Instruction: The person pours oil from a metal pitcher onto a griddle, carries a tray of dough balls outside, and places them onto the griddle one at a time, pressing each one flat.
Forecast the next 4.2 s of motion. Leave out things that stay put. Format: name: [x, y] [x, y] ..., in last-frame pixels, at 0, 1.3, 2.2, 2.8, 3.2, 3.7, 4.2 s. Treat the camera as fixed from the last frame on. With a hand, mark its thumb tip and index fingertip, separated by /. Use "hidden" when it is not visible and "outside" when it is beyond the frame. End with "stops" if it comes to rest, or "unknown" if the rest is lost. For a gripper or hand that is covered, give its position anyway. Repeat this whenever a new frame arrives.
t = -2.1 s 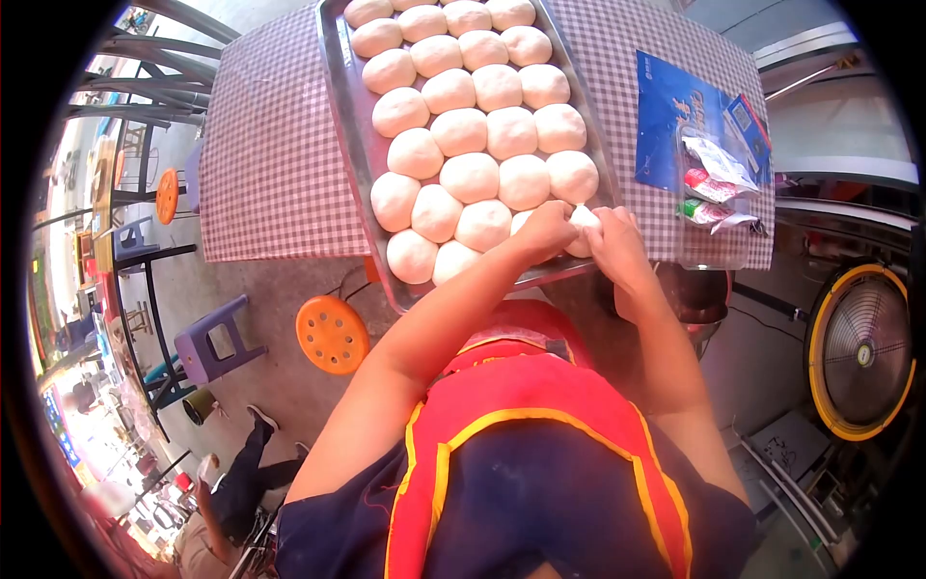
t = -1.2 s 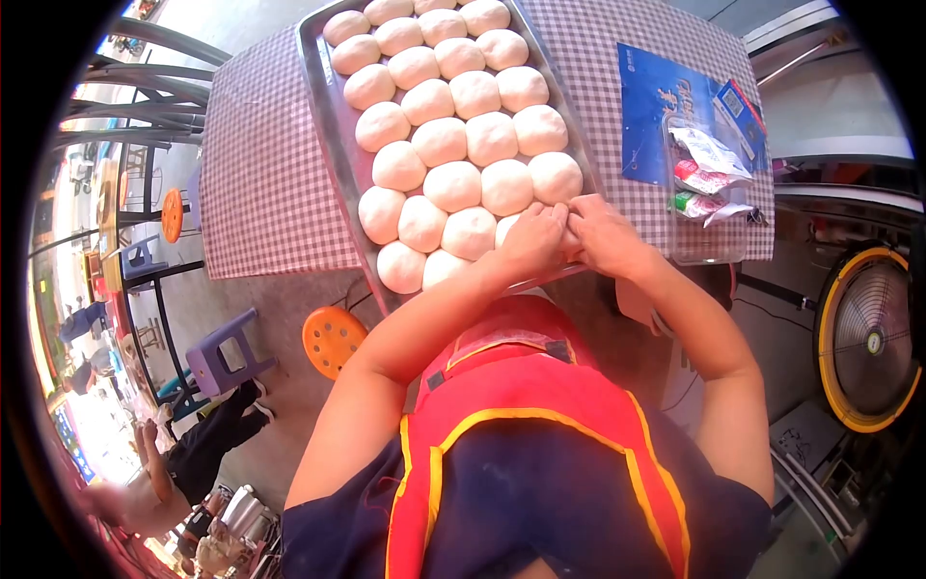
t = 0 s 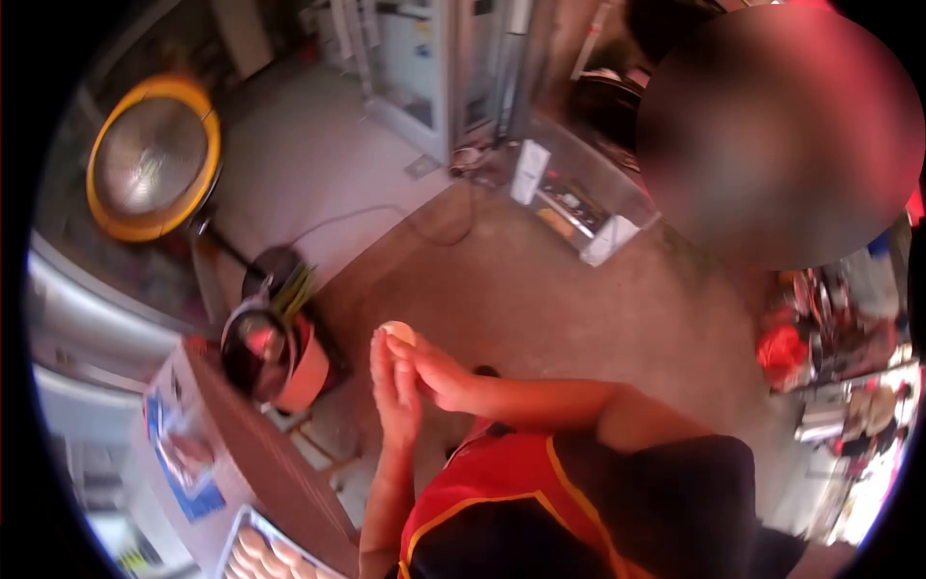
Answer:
white dough ball: [396, 336] [638, 142] [618, 130] [617, 133] [601, 129] hidden hidden
left hand: [399, 366]/[383, 338] [543, 144]/[539, 150] [570, 144]/[565, 145] [573, 149]/[567, 151] [569, 178]/[562, 182] [459, 317]/[451, 322] outside/[336, 573]
right hand: [400, 343]/[385, 338] [640, 140]/[642, 133] [614, 130]/[610, 117] [622, 134]/[618, 121] [609, 131]/[603, 119] [494, 204]/[478, 192] [269, 529]/[265, 527]

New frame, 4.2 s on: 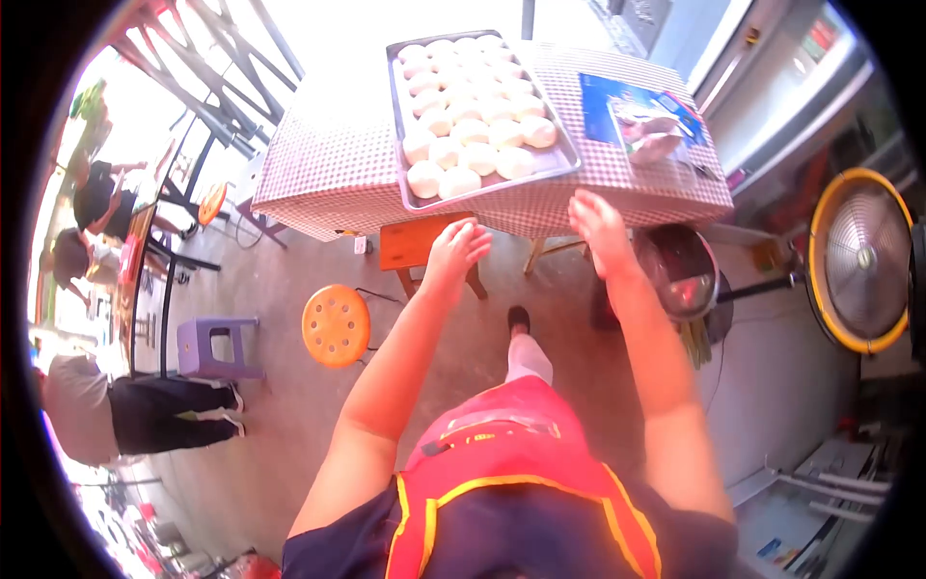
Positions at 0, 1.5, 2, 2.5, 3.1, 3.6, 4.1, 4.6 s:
white dough ball: [514, 164] [623, 329] outside outside outside outside outside outside
left hand: [472, 222]/[479, 219] [626, 290]/[645, 321] outside outside outside outside outside outside
right hand: [572, 201]/[571, 192] [654, 346]/[680, 334] outside outside outside outside outside outside

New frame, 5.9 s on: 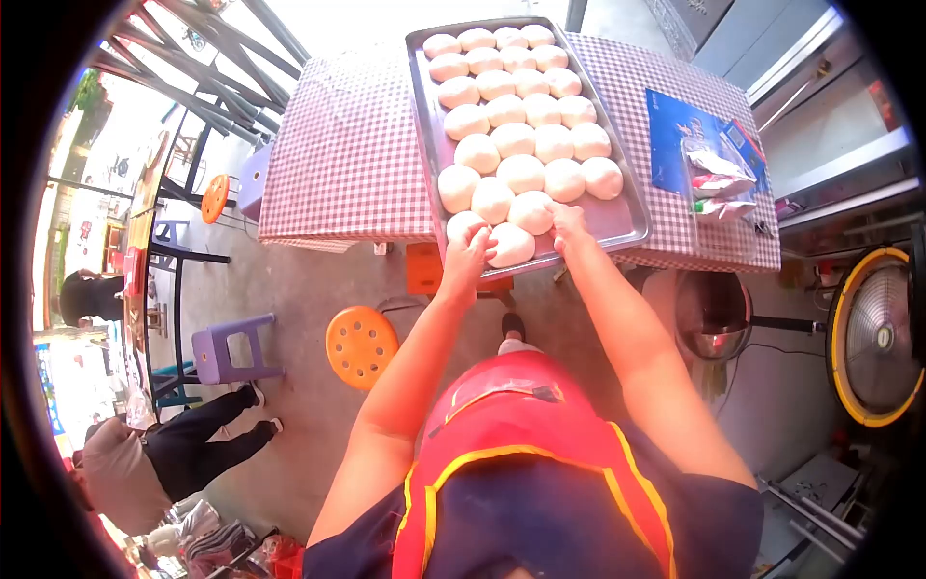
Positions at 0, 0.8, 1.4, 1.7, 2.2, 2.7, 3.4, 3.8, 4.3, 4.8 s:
white dough ball: [531, 213] [529, 212] [604, 370] [630, 546] outside outside outside stops
left hand: [484, 230]/[488, 226] [490, 208]/[497, 209] [608, 352]/[624, 350] [642, 549]/[649, 538] outside outside outside outside outside outside
right hand: [537, 200]/[538, 202] [523, 203]/[523, 203] [649, 403]/[634, 359] [635, 566]/[644, 544] outside outside outside outside outside outside

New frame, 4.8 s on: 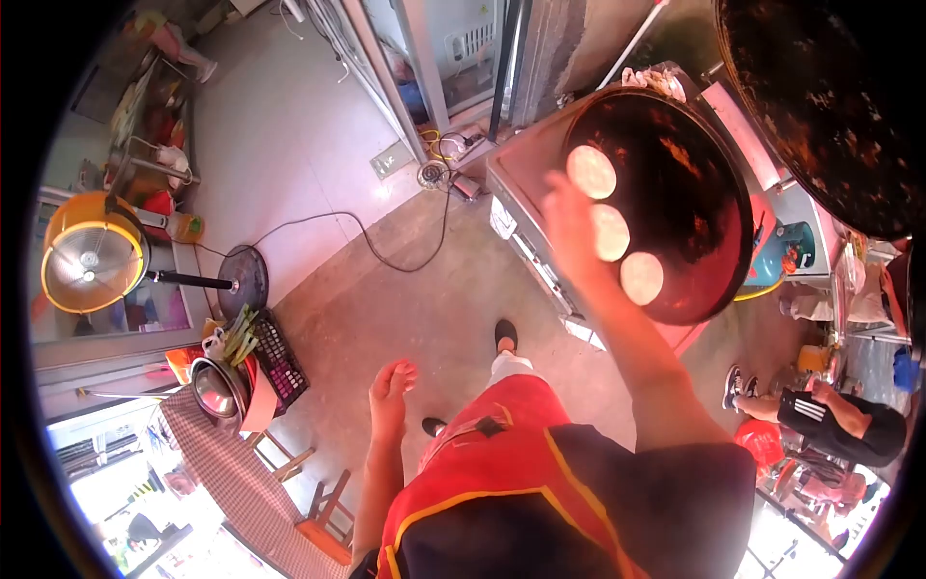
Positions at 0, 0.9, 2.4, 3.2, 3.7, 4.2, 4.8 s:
white dough ball: [272, 568] [272, 568] outside [601, 301] [660, 168] [626, 126] [634, 128]
left hand: [400, 368]/[406, 363] outside outside/[238, 572] [383, 382]/[388, 372] [440, 279]/[445, 276] [441, 260]/[443, 260] [441, 255]/[444, 257]
right hand: [544, 208]/[547, 187] [255, 578]/[254, 573] [239, 577]/[232, 565] [613, 283]/[610, 268] [650, 175]/[660, 171] [606, 138]/[627, 120] [604, 145]/[626, 127]

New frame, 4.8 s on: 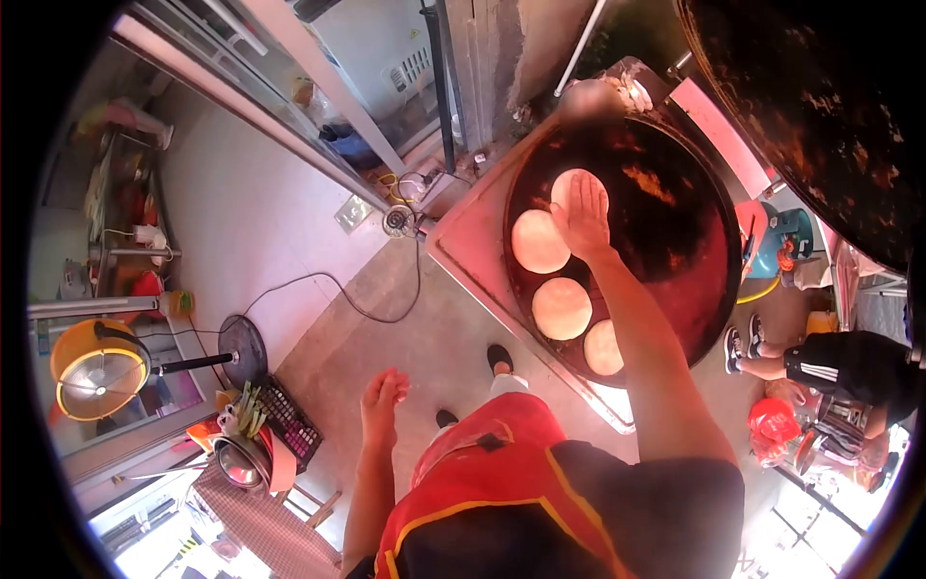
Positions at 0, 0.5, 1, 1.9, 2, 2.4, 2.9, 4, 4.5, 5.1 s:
white dough ball: [579, 197] [545, 183] [553, 185] stops
white dough ball: hidden hidden hidden outside outside outside outside outside [614, 361] [667, 321]
left hand: [391, 379]/[396, 373] [373, 423]/[380, 415] outside/[338, 570] outside outside outside outside [328, 575]/[343, 558] [431, 426]/[450, 412] [481, 358]/[494, 358]
right hand: [553, 205]/[577, 175] [515, 198]/[536, 168] [337, 578]/[323, 576] outside outside outside outside [357, 564]/[351, 555] [625, 344]/[620, 332] [668, 342]/[669, 324]

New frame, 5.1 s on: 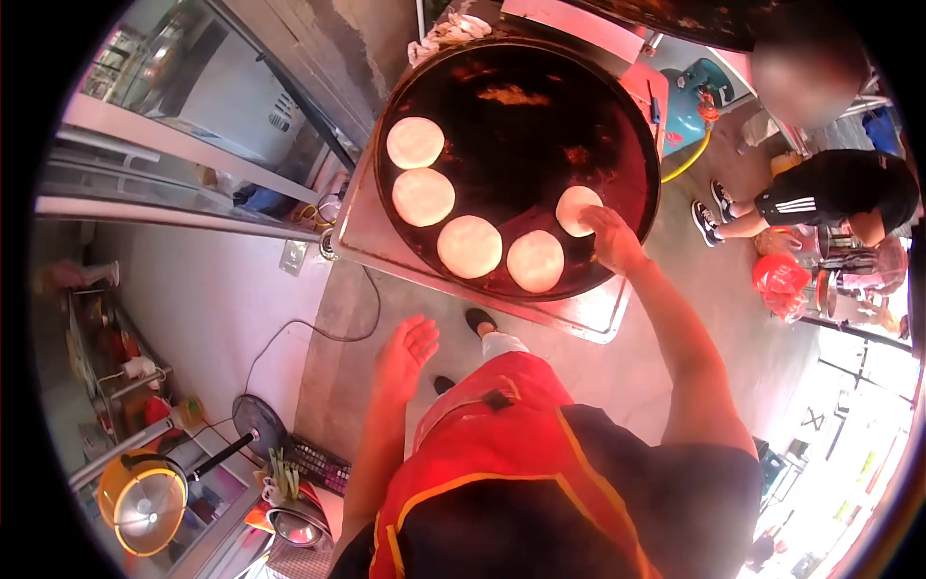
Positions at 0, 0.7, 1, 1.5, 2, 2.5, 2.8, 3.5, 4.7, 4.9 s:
white dough ball: [579, 211] [583, 210] [586, 213] [593, 248] [594, 267] hidden hidden hidden hidden hidden
left hand: [401, 323]/[419, 319] [411, 313]/[427, 311] [409, 317]/[426, 315] [413, 326]/[431, 321] [388, 400]/[402, 386] outside outside outside outside outside
right hand: [593, 232]/[583, 213] [551, 225]/[568, 192] [563, 224]/[579, 193] [589, 266]/[590, 233] [483, 350]/[468, 339] outside outside outside outside outside

